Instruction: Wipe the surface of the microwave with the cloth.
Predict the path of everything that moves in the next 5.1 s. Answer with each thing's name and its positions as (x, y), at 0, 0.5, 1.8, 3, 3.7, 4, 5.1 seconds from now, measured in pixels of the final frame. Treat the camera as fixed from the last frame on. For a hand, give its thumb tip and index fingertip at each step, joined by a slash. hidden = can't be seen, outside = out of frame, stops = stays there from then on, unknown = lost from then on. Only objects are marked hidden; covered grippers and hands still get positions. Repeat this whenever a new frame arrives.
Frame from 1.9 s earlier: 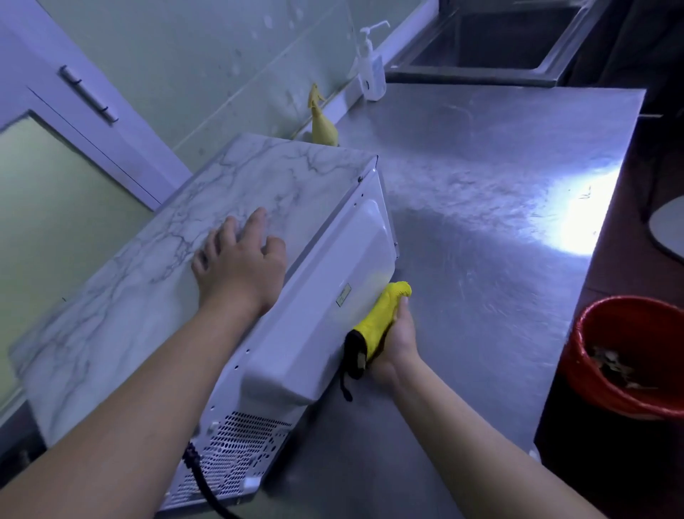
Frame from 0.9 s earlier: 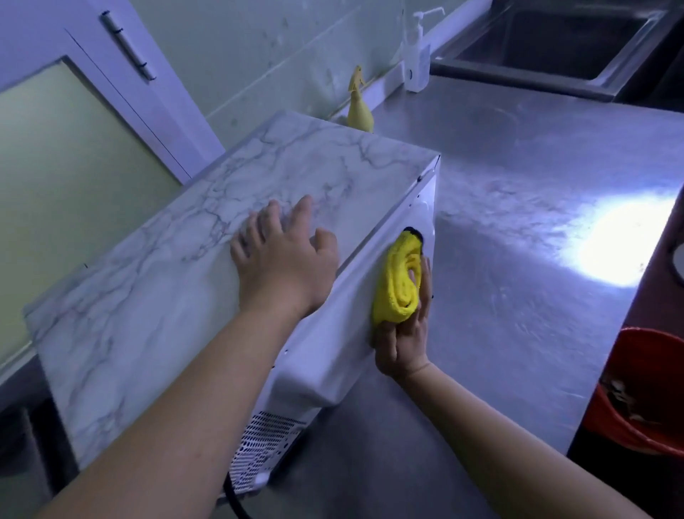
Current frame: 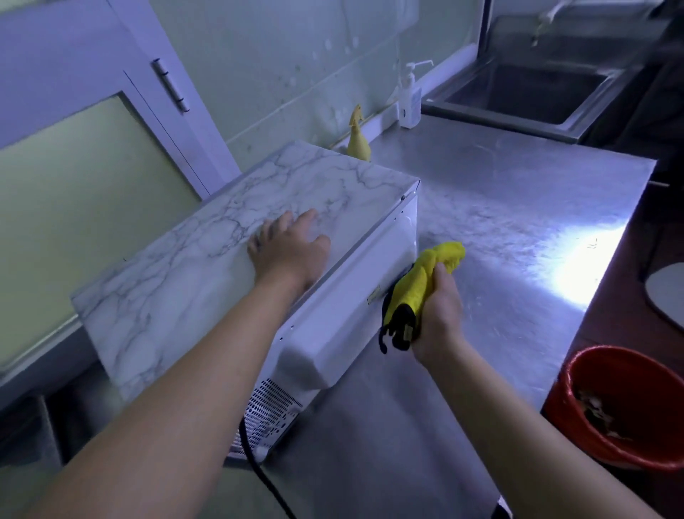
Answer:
yellow cloth with black trim: (419, 289) (362, 273) (352, 290) (362, 437) (339, 393) (324, 442) (417, 387)
left hand: (317, 235)/(314, 211) (287, 273)/(291, 242) (285, 269)/(289, 241) (287, 266)/(288, 241) (286, 268)/(288, 242) (287, 269)/(289, 242) (389, 357)/(384, 348)
right hand: (435, 264)/(413, 261) (331, 299)/(353, 257) (344, 284)/(366, 249) (375, 459)/(367, 399) (348, 373)/(330, 373) (334, 402)/(307, 414) (410, 349)/(379, 291)

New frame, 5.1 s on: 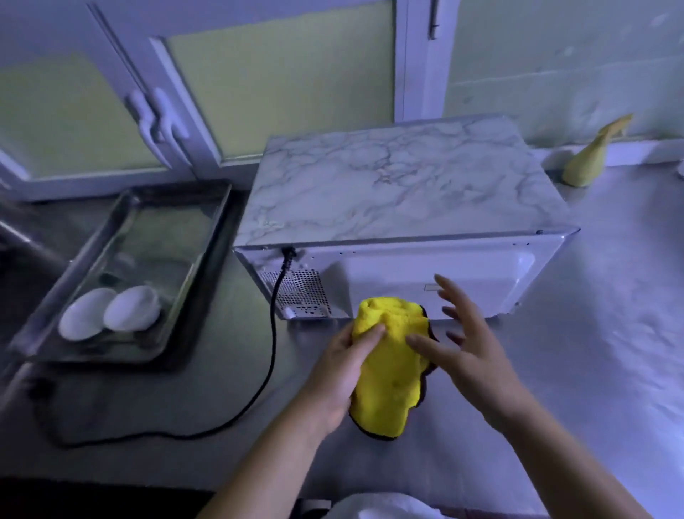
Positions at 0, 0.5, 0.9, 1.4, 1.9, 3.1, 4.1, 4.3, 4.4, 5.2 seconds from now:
yellow cloth with black trim: (389, 364) (307, 320) (312, 367) (267, 285) (273, 288) (300, 297) (315, 290) (337, 277) (339, 286) (300, 327)
left hand: (388, 327)/(395, 322) (309, 356)/(275, 331) (297, 338)/(306, 338) (281, 280)/(266, 281) (303, 290)/(268, 264) (323, 305)/(301, 288) (300, 328)/(288, 273) (324, 312)/(328, 261) (326, 321)/(331, 270) (309, 334)/(297, 319)
right hand: (407, 336)/(427, 280) (297, 323)/(306, 307) (293, 234)/(296, 236) (330, 203)/(347, 186) (330, 202)/(345, 183) (330, 204)/(346, 187) stops

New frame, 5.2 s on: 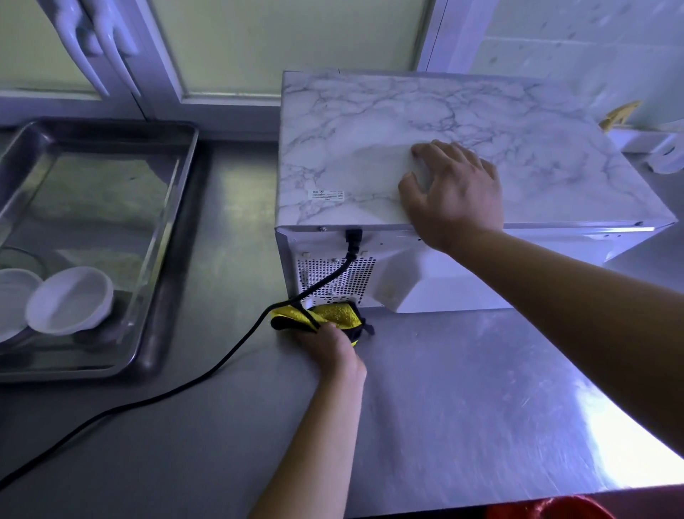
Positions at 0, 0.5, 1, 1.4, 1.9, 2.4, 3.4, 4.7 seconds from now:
yellow cloth with black trim: (321, 319) (442, 347) (411, 390) (464, 383) (592, 407) outside (559, 76) (595, 115)
left hand: (334, 329)/(314, 310) (438, 357)/(440, 346) (406, 359)/(414, 357) (487, 367)/(494, 352) (512, 341)/(523, 350) (466, 261)/(438, 254) (415, 192)/(358, 260) (365, 132)/(337, 169)
right hand: (411, 173)/(417, 156) (413, 173)/(420, 161) (416, 177)/(419, 164) (483, 385)/(459, 334) (590, 387)/(582, 374) outside (539, 83)/(526, 64) (581, 121)/(582, 120)

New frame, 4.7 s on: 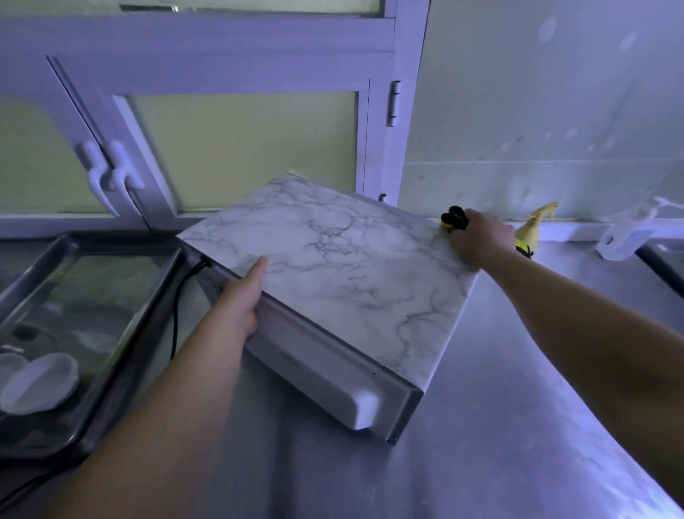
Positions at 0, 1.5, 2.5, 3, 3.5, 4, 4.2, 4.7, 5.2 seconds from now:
yellow cloth with black trim: (470, 227) (442, 376) (418, 338) (385, 421) outside (513, 362) (508, 332) (498, 381) (474, 393)
microwave with marble-patterned top: (340, 289) (270, 369) (280, 362) (255, 386) (271, 402) (334, 328) (344, 314) (349, 302) (347, 302)
left hand: (266, 250)/(260, 274) (125, 434)/(145, 389) (149, 449)/(139, 393) (76, 458)/(98, 395) (86, 493)/(103, 425) (220, 391)/(209, 348) (240, 363)/(231, 323) (240, 341)/(222, 308) (342, 310)/(339, 269)
right hand: (459, 232)/(463, 230) (418, 372)/(430, 362) (402, 354)/(398, 320) (359, 427)/(370, 389) outside/(427, 498) (497, 370)/(509, 354) (489, 332)/(500, 313) (504, 392)/(508, 392) (442, 408)/(489, 363)

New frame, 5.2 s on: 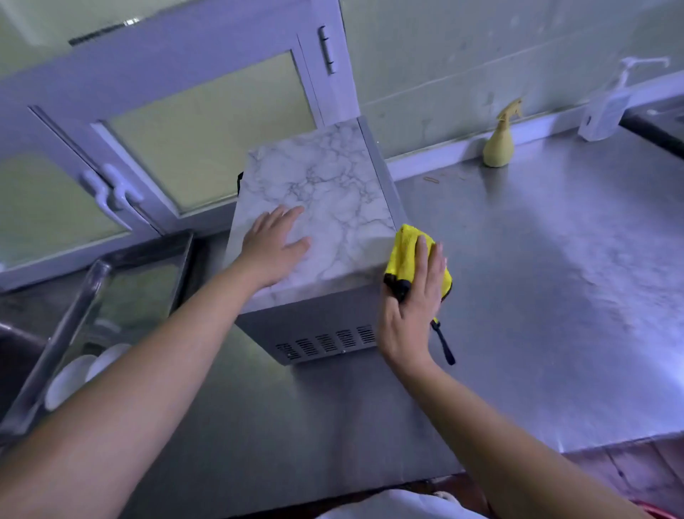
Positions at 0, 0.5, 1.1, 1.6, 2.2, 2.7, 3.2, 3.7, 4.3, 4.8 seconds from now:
yellow cloth with black trim: (415, 264) (419, 267) (299, 308) (225, 381) (397, 273) (384, 292) (232, 323) (419, 284) (219, 335) (397, 297)
right hand: (393, 284)/(421, 237) (395, 273)/(434, 254) (270, 310)/(315, 300) (250, 356)/(255, 339) (365, 277)/(410, 251) (366, 277)/(411, 280) (211, 316)/(246, 298) (405, 273)/(445, 268) (214, 327)/(264, 329) (381, 289)/(419, 281)

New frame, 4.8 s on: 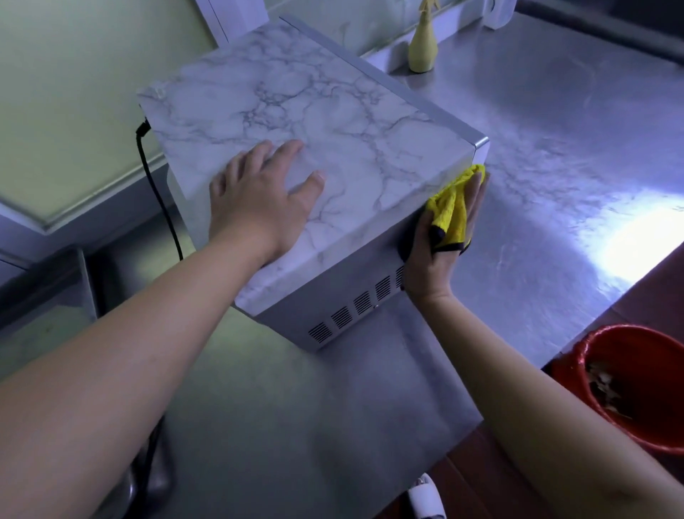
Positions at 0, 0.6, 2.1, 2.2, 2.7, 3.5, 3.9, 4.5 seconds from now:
yellow cloth with black trim: (451, 210) (424, 273) (286, 349) (266, 362) (493, 183) (332, 365) (342, 377) (520, 365)
left hand: (317, 172)/(299, 140) (316, 172)/(299, 141) (315, 170)/(298, 141) (315, 170)/(296, 140) (317, 171)/(296, 140) (314, 170)/(294, 140) (315, 170)/(291, 143) (308, 178)/(300, 160)
right hand: (432, 206)/(471, 181) (414, 255)/(432, 257) (273, 337)/(249, 346) (261, 353)/(245, 350) (469, 176)/(466, 174) (324, 404)/(300, 357) (324, 400)/(310, 381) (540, 337)/(532, 336)

